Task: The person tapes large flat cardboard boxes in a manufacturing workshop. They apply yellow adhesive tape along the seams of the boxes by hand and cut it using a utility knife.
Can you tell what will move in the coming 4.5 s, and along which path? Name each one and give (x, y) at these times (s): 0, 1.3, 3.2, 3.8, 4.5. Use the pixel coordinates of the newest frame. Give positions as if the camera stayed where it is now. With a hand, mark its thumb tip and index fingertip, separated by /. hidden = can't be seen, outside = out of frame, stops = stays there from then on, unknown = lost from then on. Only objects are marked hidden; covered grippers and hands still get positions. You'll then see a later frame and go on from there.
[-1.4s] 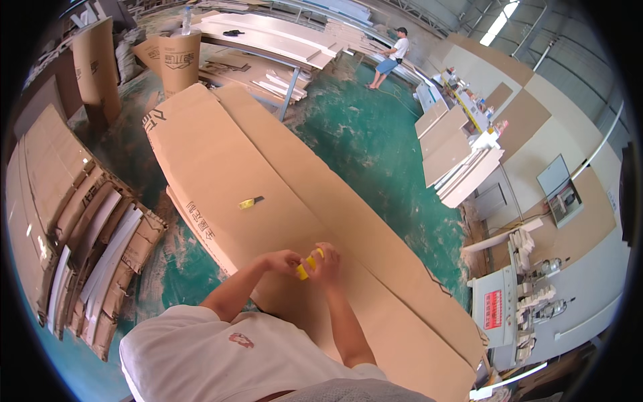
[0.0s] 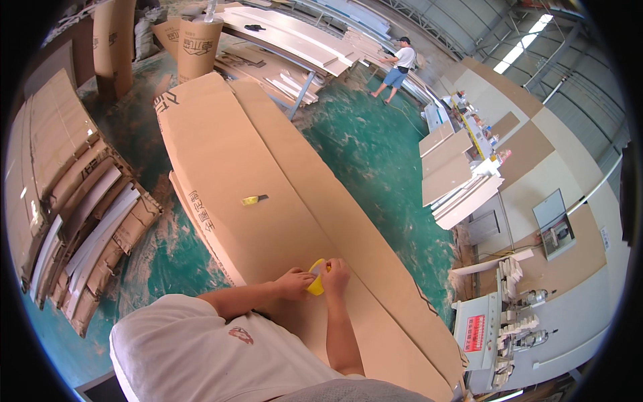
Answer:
yellow tape roll: (318, 276) (313, 277) (319, 277) (313, 281) (350, 285)
left hand: (313, 295)/(314, 285) (310, 298)/(308, 289) (306, 298)/(306, 288) (299, 292)/(301, 287) (327, 307)/(323, 307)
right hand: (322, 262)/(328, 265) (313, 270)/(319, 269) (327, 278)/(327, 272) (325, 287)/(322, 278) (405, 226)/(399, 222)

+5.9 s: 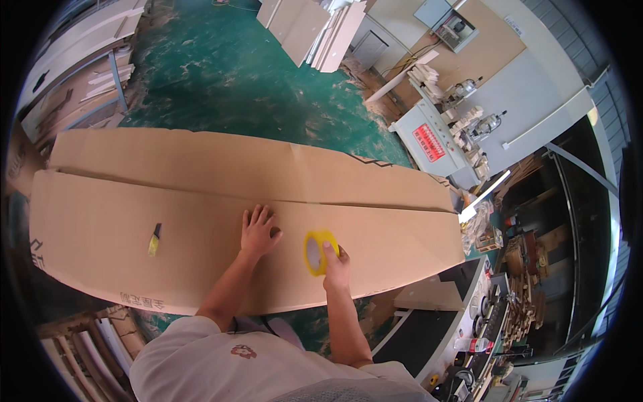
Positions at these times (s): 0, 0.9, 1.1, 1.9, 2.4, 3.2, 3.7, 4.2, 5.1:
yellow tape roll: (320, 252) (302, 330) (297, 324) (293, 323) (314, 320) (307, 320) (307, 305) (303, 310) (297, 318)
yellow utility knife: (155, 239) (155, 239) (155, 239) (155, 239) (155, 239) (155, 239) (155, 239) (220, 272) (325, 305)
left hand: (281, 233)/(275, 216) (287, 301)/(290, 273) (306, 295)/(304, 269) (311, 251)/(308, 232) (312, 318)/(300, 312) (303, 303)/(299, 295) (307, 329)/(294, 325) (292, 348)/(286, 347) (294, 300)/(280, 306)
right hand: (326, 243)/(321, 245) (297, 305)/(297, 309) (294, 306)/(295, 313) (203, 222)/(201, 214) (224, 268)/(223, 264) (258, 331)/(252, 331) (266, 315)/(266, 313) (265, 311)/(267, 310) (329, 315)/(326, 308)

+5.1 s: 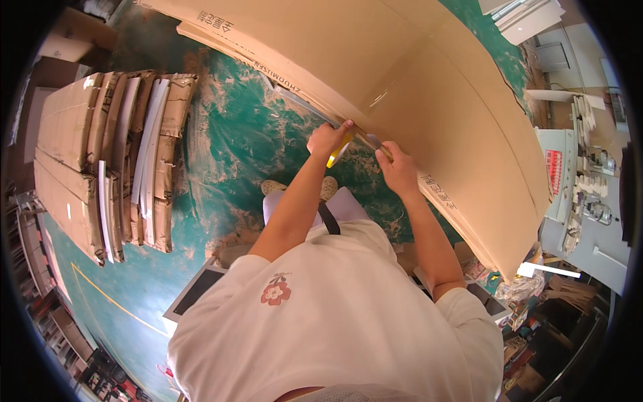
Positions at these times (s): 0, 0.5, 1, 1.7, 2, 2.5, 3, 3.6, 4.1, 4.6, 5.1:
yellow tape roll: (340, 150) (310, 156) (223, 167) (204, 1) outside outside outside (158, 19) (184, 46) (182, 48) (191, 53)
yellow utility knife: (380, 148) (350, 129) (337, 44) (327, 12) (327, 12) (327, 12) (327, 12) (327, 12) (327, 12) (327, 12) (346, 37)
left hand: (353, 124)/(333, 128) (316, 134)/(316, 131) (218, 152)/(225, 150) (210, 8)/(210, 2) outside (204, 1)/outside (209, 8)/outside (189, 16)/outside outside outside (190, 36)/(193, 23)
right hand: (376, 152)/(379, 145) (357, 134)/(360, 136) (322, 43)/(332, 35) outside outside outside outside (177, 13)/(185, 20) (198, 52)/(203, 60) (309, 51)/(322, 43) (358, 52)/(362, 40)

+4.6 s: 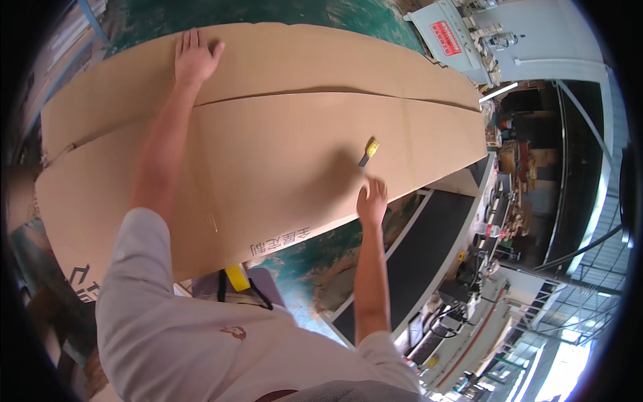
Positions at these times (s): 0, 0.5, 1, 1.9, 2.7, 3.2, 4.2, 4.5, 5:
yellow tape roll: (237, 276) (235, 266) (233, 257) (191, 307) (101, 244) (105, 234) (140, 264) (156, 277) (158, 290)
yellow utility knife: (369, 152) (369, 151) (268, 268) (205, 215) (157, 211) (157, 211) (181, 184) (140, 280) (153, 259)
left hand: (220, 47)/(198, 31) (245, 267)/(221, 255) (224, 244)/(216, 243) (178, 309)/(177, 296) (101, 258)/(90, 246) (101, 253)/(92, 234) (133, 263)/(132, 257) (134, 269)/(139, 262) (143, 288)/(142, 280)
right hand: (366, 188)/(367, 174) (372, 149)/(369, 138) (278, 260)/(274, 255) (199, 232)/(198, 210) (89, 49)/(93, 45) (77, 92)/(89, 70) (169, 196)/(174, 176) (144, 281)/(135, 273) (143, 289)/(145, 283)

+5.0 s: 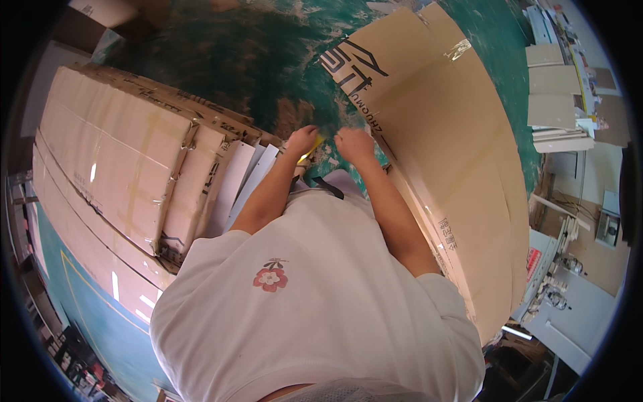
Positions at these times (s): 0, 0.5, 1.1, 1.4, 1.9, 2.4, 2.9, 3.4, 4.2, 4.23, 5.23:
yellow tape roll: (310, 149) (292, 126) (263, 92) (256, 61) (415, 33) (465, 86) stops
yellow utility knife: (412, 148) (427, 157) (472, 165) stops
long flat cardboard box: (452, 151) (452, 151) (452, 151) (452, 151) (452, 151) (428, 133) (420, 127) (413, 122) (432, 97) (433, 99) (456, 96)
left hand: (314, 131)/(315, 128) (246, 213)/(244, 213) (248, 79)/(251, 75) (248, 45)/(252, 46) (418, 31)/(434, 31) (430, 18)/(441, 20) (432, 30)/(429, 26) (435, 37)/(431, 40) (449, 25)/(442, 27) (451, 25)/(444, 27) (399, 35)/(398, 47)
right hand: (342, 134)/(345, 136) (423, 161)/(429, 152) (351, 76)/(352, 59) (368, 54)/(375, 59) (363, 49)/(368, 45) (324, 78)/(325, 103) (327, 102)/(311, 105) (328, 99)/(329, 101) (308, 85)/(314, 97) (302, 84)/(312, 97) (323, 90)/(337, 106)

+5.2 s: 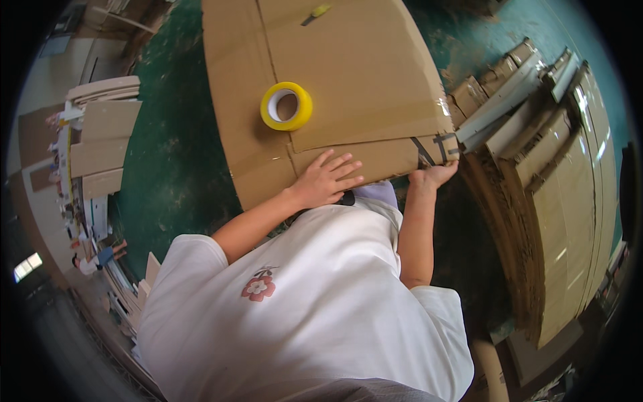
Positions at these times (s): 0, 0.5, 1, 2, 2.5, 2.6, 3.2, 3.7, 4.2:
yellow tape roll: (286, 107) (291, 111) (341, 143) (347, 148) (349, 149) (348, 150) (347, 160) (386, 171) (464, 177)
long flat cardboard box: (327, 90) (315, 23) stops
left hand: (343, 197)/(361, 179) (305, 142)/(298, 127) (358, 172)/(352, 158) (362, 177)/(352, 166) (360, 177)/(350, 165) (360, 179)/(350, 166) (343, 191)/(340, 169) (384, 176)/(373, 167) (444, 208)/(457, 167)
right hand: (459, 158)/(448, 137) (446, 116)/(449, 112) (353, 121)/(358, 119) (362, 134)/(371, 128) (363, 132)/(368, 126) (362, 132)/(367, 128) (376, 149)/(375, 143) (481, 199)/(487, 201) (405, 131)/(391, 126)

